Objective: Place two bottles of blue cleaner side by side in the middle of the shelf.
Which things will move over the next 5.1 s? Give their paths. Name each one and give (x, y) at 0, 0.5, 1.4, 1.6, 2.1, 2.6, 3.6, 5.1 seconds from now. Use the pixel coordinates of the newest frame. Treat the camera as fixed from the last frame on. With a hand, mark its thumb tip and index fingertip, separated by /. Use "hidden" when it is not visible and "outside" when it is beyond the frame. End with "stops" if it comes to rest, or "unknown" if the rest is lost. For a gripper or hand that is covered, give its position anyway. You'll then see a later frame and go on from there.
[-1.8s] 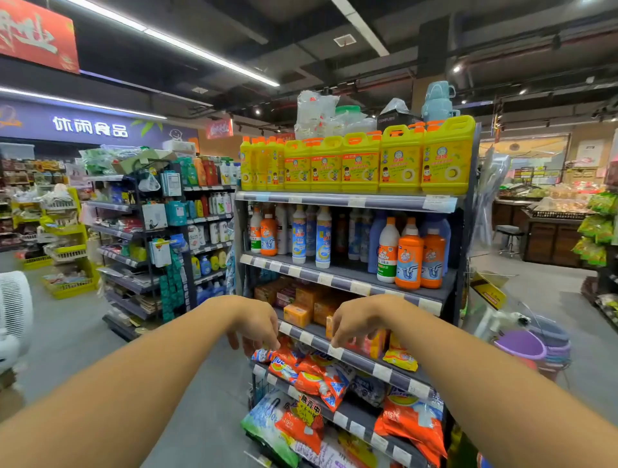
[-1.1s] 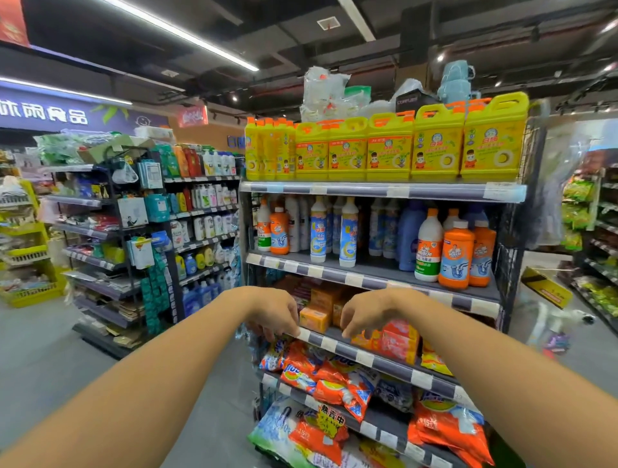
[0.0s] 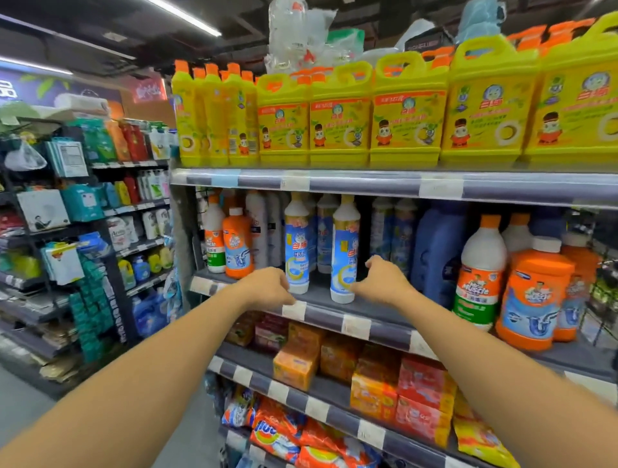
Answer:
white cleaner bottle with blue label: (296, 245) (297, 241) (299, 238) (298, 238) (297, 240) (311, 243) (373, 241) (372, 240)
white cleaner bottle with blue label: (345, 250) (344, 248) (364, 241) (392, 241) stops
left hand: (295, 299)/(288, 290) (311, 272)/(281, 246) (313, 273)/(291, 251) (313, 273)/(290, 254) (312, 275)/(291, 258) (326, 275)/(308, 256) (381, 273)/(372, 254) (312, 254)/(300, 238)
right hand: (346, 285)/(366, 267) (329, 279)/(345, 259) (356, 266)/(377, 254) (378, 256)/(399, 251) (383, 256)/(409, 254) (385, 261)/(414, 257) (376, 319)/(391, 297) (315, 249)/(330, 238)

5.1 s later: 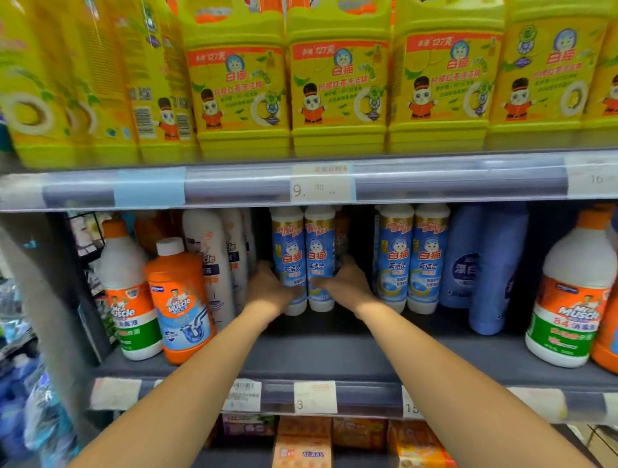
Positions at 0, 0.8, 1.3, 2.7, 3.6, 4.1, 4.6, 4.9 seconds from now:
white cleaner bottle with blue label: (289, 259) (296, 267) (334, 278) (406, 273) (406, 269) (405, 268) (409, 261) (409, 261)
white cleaner bottle with blue label: (321, 258) (335, 265) (406, 280) (442, 270) (438, 268) (438, 267) (444, 265) (444, 265)
left hand: (305, 289)/(278, 266) (315, 301)/(293, 269) (354, 313)/(325, 278) (421, 316)/(391, 277) (419, 321)/(397, 292) (418, 319)/(396, 292) (364, 312)/(349, 301) (303, 307)/(287, 292)
right hand: (309, 282)/(323, 260) (316, 274)/(333, 257) (386, 296)/(401, 279) (429, 317)/(443, 290) (428, 319)/(443, 293) (429, 319)/(441, 294) (390, 316)/(397, 308) (330, 296)/(338, 280)

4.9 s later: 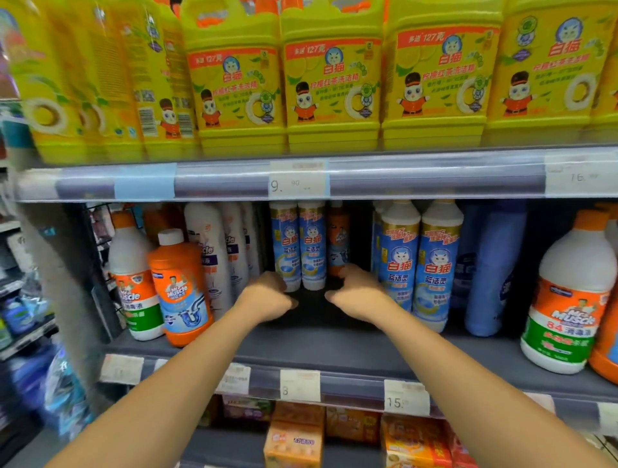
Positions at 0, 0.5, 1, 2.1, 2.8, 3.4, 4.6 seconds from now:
white cleaner bottle with blue label: (286, 244) (286, 244) (285, 243) (301, 268) (391, 287) (405, 282) (405, 278)
white cleaner bottle with blue label: (313, 243) (312, 246) (317, 253) (389, 301) (460, 285) (454, 282) (447, 279)
left hand: (297, 300)/(284, 285) (278, 310)/(270, 290) (297, 274)/(274, 245) (320, 284)/(301, 260) (414, 319)/(388, 279) (429, 322)/(391, 273) (418, 339)/(389, 284)
right hand: (323, 290)/(334, 275) (294, 255)/(310, 241) (303, 261)/(311, 253) (370, 310)/(390, 301) (435, 309)/(464, 293) (435, 315)/(457, 284) (434, 342)/(449, 312)

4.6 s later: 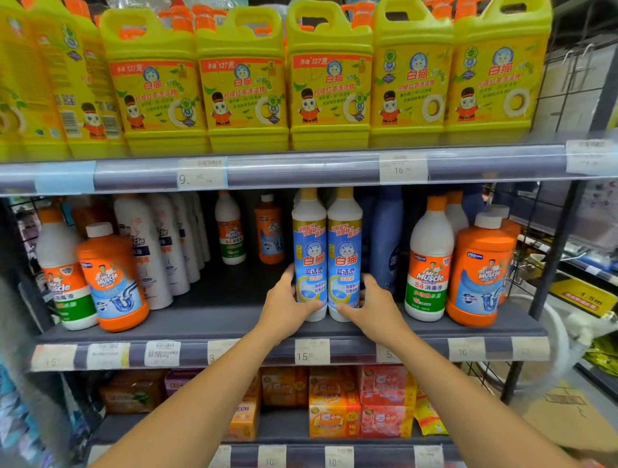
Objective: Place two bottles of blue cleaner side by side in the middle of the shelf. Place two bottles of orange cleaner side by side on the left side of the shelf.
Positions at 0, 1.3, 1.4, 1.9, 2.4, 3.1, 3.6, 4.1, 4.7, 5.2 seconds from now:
white disinfectant bottle with orange cap: (65, 270) (65, 270) (65, 270) (61, 266) (76, 264) (116, 267) (181, 251) (192, 249) (213, 239) (226, 238)
orange cleaner bottle with white cap: (112, 279) (112, 279) (112, 279) (111, 275) (141, 266) (234, 265) (253, 248) (265, 239) stops
left hand: (323, 304)/(303, 263) (54, 344)/(54, 332) (47, 337)/(45, 320) (82, 310)/(39, 266) (97, 288)/(59, 273) (134, 301)/(104, 260) (201, 269)/(181, 249) (212, 265)/(192, 245) (232, 250)/(210, 233) (245, 262)/(222, 242)
right hand: (334, 305)/(348, 282) (133, 318)/(150, 289) (106, 315)/(140, 283) (76, 292)/(135, 269) (111, 280)/(156, 258) (209, 274)/(250, 259) (235, 255)/(260, 247) (249, 250)/(272, 240) (233, 285)/(251, 277) (222, 340)/(244, 303)

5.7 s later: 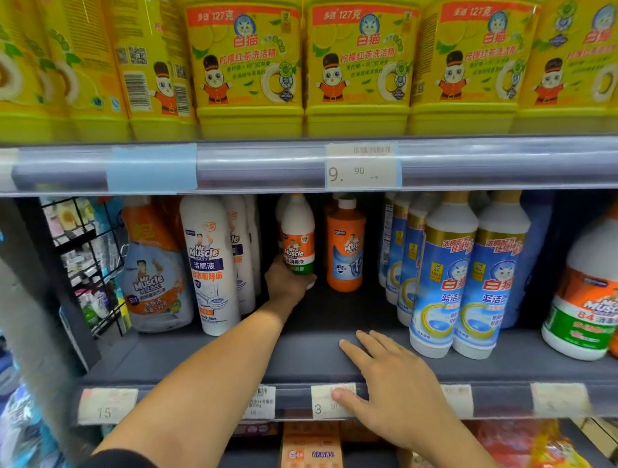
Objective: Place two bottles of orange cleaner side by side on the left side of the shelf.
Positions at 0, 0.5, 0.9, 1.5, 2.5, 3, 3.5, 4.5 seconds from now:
white disinfectant bottle with orange cap: (588, 288) (588, 288) (588, 288) (588, 288) (607, 284) (600, 278) outside outside
orange cleaner bottle with white cap: outside outside outside outside outside outside outside (563, 427)
left hand: (316, 277)/(293, 258) (316, 275)/(283, 259) (324, 329)/(311, 305) (447, 408)/(431, 363) outside/(585, 300) outside/(563, 271) outside (456, 426)/(418, 417)
right hand: (333, 388)/(339, 330) (332, 386)/(339, 332) (332, 385)/(339, 334) (506, 417)/(491, 365) outside outside outside outside/(523, 416)

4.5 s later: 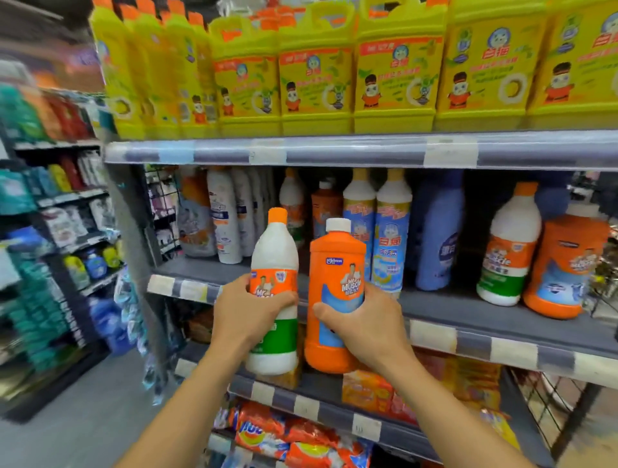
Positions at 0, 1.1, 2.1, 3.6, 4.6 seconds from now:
white disinfectant bottle with orange cap: (273, 292) (245, 234) (282, 218) stops
orange cleaner bottle with white cap: (336, 295) (317, 228) stops
left hand: (294, 294)/(277, 287) (256, 237)/(250, 235) (291, 229)/(282, 218) (327, 314)/(337, 287) (510, 297)/(491, 263)
right hand: (317, 307)/(329, 294) (297, 234)/(325, 231) (270, 283)/(295, 274) (366, 319)/(379, 291) (558, 293)/(584, 269)

